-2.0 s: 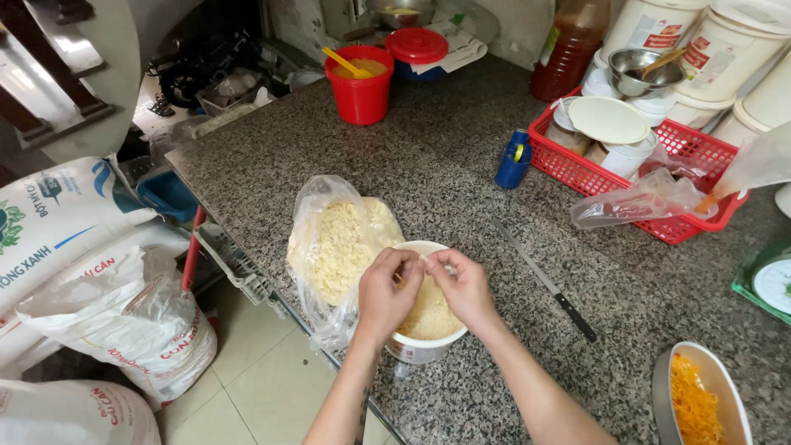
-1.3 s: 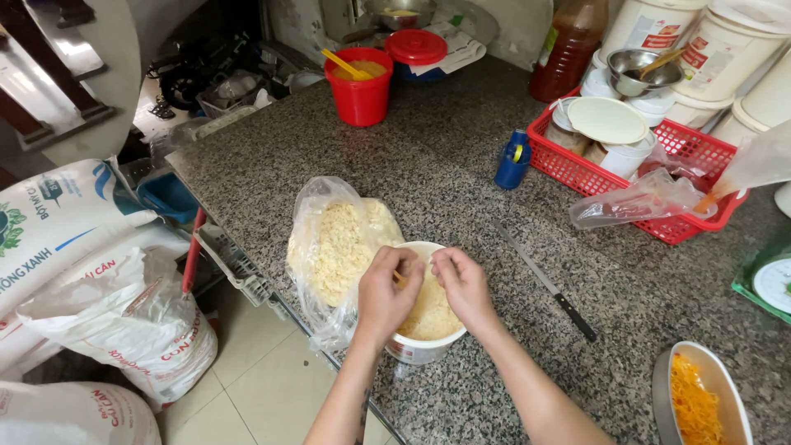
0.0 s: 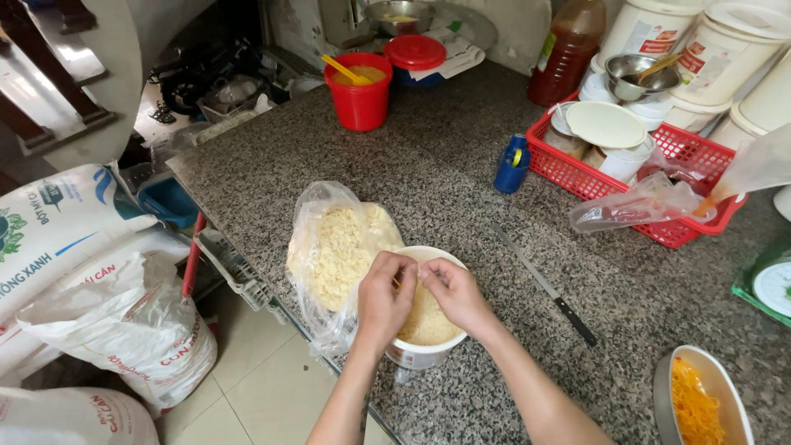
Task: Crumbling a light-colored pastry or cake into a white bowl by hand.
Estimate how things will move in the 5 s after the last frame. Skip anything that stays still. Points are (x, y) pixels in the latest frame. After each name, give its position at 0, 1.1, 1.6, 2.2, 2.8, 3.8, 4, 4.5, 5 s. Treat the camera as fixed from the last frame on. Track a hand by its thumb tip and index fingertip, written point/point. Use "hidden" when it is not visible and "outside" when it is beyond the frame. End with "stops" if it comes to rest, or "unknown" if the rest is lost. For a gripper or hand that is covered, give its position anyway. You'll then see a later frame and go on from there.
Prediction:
small pale pastry piece: (419, 265) hidden hidden (445, 273) (431, 280) (420, 265) (421, 262) (425, 262) (441, 252)
right hand: (424, 274)/(418, 274) (430, 267)/(427, 270) (434, 264)/(428, 267) (467, 239)/(441, 243) (431, 263)/(421, 254) (423, 270)/(419, 268) (422, 269)/(418, 267) (431, 264)/(428, 262) (447, 253)/(441, 253)

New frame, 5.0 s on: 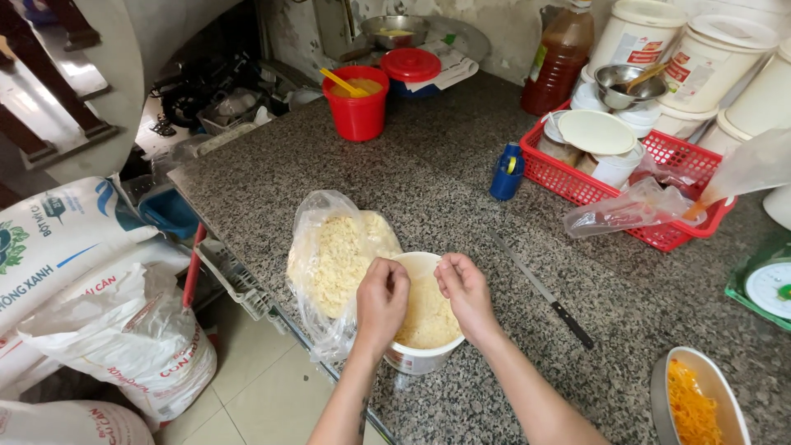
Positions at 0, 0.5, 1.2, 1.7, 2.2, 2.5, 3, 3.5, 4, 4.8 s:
small pale pastry piece: (439, 261) (424, 273) hidden hidden hidden (428, 272) (425, 274) (420, 275) hidden hidden
left hand: (403, 271)/(403, 278) (422, 281)/(419, 284) (412, 275)/(411, 279) (412, 277)/(407, 271) (420, 282)/(417, 286) (420, 280)/(418, 285) (417, 278)/(415, 283) (413, 274)/(414, 282) (404, 279)/(401, 279) (357, 273)/(367, 275)
right hand: (445, 262)/(438, 262) (430, 273)/(423, 276) (431, 270)/(423, 276) (436, 275)/(436, 258) (440, 265)/(435, 250) (427, 275)/(430, 262) (431, 273)/(433, 267) (427, 274)/(422, 275) (432, 278)/(428, 267) (421, 304)/(408, 291)

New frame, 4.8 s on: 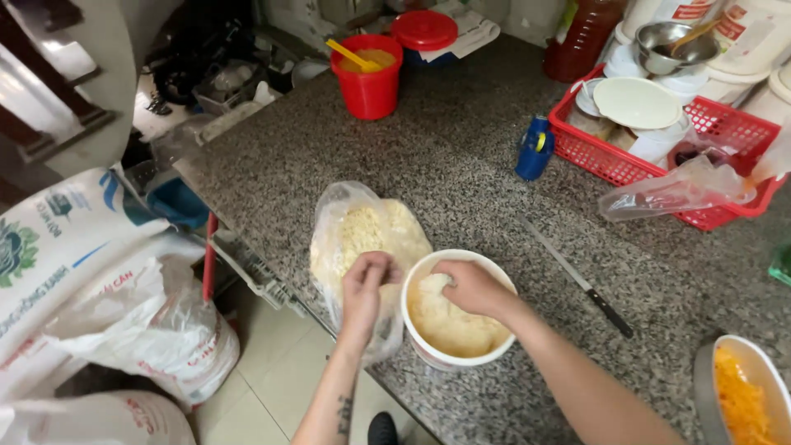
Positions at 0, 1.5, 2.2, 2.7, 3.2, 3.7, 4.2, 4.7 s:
pale pastry chunk: hidden (348, 217) (471, 280) (457, 267) (456, 263) (473, 268) (470, 273) (480, 278)
left hand: (383, 260)/(393, 262) (351, 223)/(352, 218) (460, 290)/(469, 261) (449, 265)/(456, 267) (442, 258)/(448, 262) (448, 264)/(450, 272) (439, 258)/(445, 258) (454, 269)/(458, 272)
right hand: (447, 291)/(433, 276) (488, 259)/(472, 255) (482, 258)/(464, 263) (474, 268)/(460, 258) (468, 263)/(454, 268) (475, 267)/(464, 259) (473, 278)/(459, 262) (464, 274)/(457, 274)

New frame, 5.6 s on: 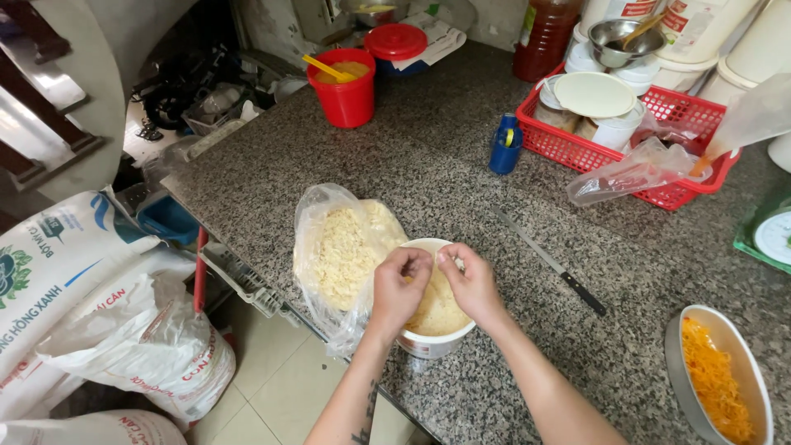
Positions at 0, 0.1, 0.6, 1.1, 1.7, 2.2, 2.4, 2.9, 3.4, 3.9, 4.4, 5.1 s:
left hand: (432, 264)/(430, 262) (433, 266)/(431, 266) (426, 262)/(422, 261) (444, 274)/(442, 265) (422, 261)/(427, 259) (414, 259)/(419, 264) (430, 263)/(427, 261) (430, 263)/(429, 259) (430, 263)/(425, 258) (428, 263)/(426, 265) (419, 259)/(422, 263) (416, 258)/(423, 262)
right hand: (442, 256)/(438, 256) (441, 259)/(436, 259) (444, 253)/(436, 257) (454, 234)/(437, 229) (430, 261)/(424, 255) (442, 257)/(437, 258) stops

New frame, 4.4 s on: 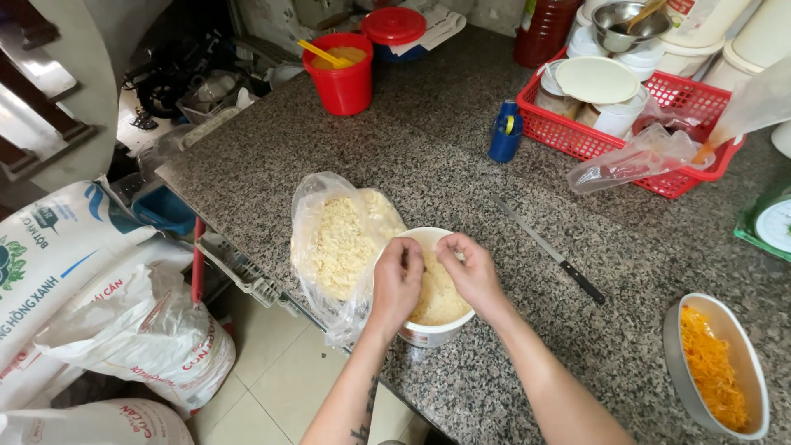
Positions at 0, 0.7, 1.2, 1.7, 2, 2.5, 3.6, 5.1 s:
pale pastry chunk: (457, 255) (459, 256) (455, 255) (451, 258) (441, 269) (445, 262) (451, 264) (440, 255)
left hand: (419, 250)/(423, 255) (417, 249)/(423, 253) (411, 247)/(420, 254) (425, 254)/(427, 259) (435, 261)/(435, 260) (436, 259)/(436, 255) (447, 274)/(447, 262) (425, 254)/(428, 249)
right hand: (439, 250)/(435, 250) (443, 248)/(435, 249) (448, 241)/(437, 246) (464, 227)/(445, 223) (442, 253)/(432, 234) (445, 252)/(437, 228) (455, 243)/(443, 225) (442, 248)/(434, 254)

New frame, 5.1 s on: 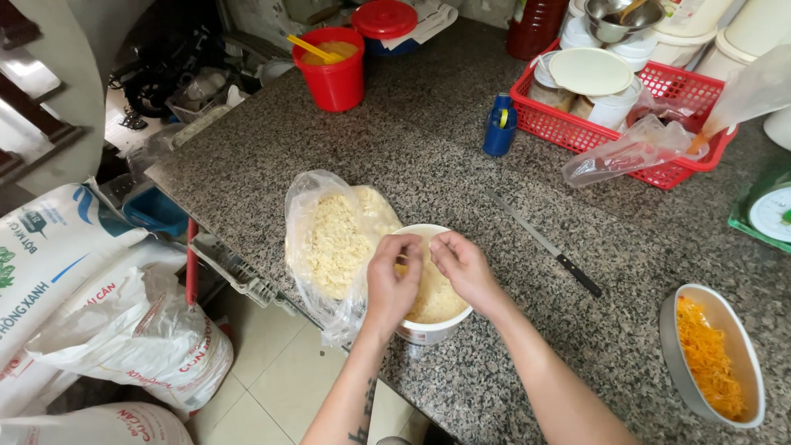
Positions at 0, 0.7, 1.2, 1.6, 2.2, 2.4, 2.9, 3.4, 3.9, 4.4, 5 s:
pale pastry chunk: (435, 250) (428, 248) (442, 248) (452, 247) (449, 250) (449, 250) (453, 248) (436, 251) (437, 249) (431, 250) (438, 249)
left hand: (419, 249)/(422, 244) (417, 249)/(421, 249) (408, 244)/(413, 246) (395, 238)/(407, 243) (422, 251)/(422, 252) (423, 252)/(423, 256) (411, 246)/(412, 251) (426, 256)/(427, 252) (431, 254)/(430, 254) (420, 252)/(420, 245) (402, 244)/(411, 244)
right hand: (437, 242)/(428, 248) (439, 251)/(427, 227) (435, 245)/(426, 246) (438, 241)/(434, 237) (431, 247)/(427, 243) (430, 249)/(426, 244) (439, 242)/(431, 242) (437, 258)/(430, 221) (440, 249)/(429, 225) (445, 246)/(429, 227) (446, 244)/(428, 238)

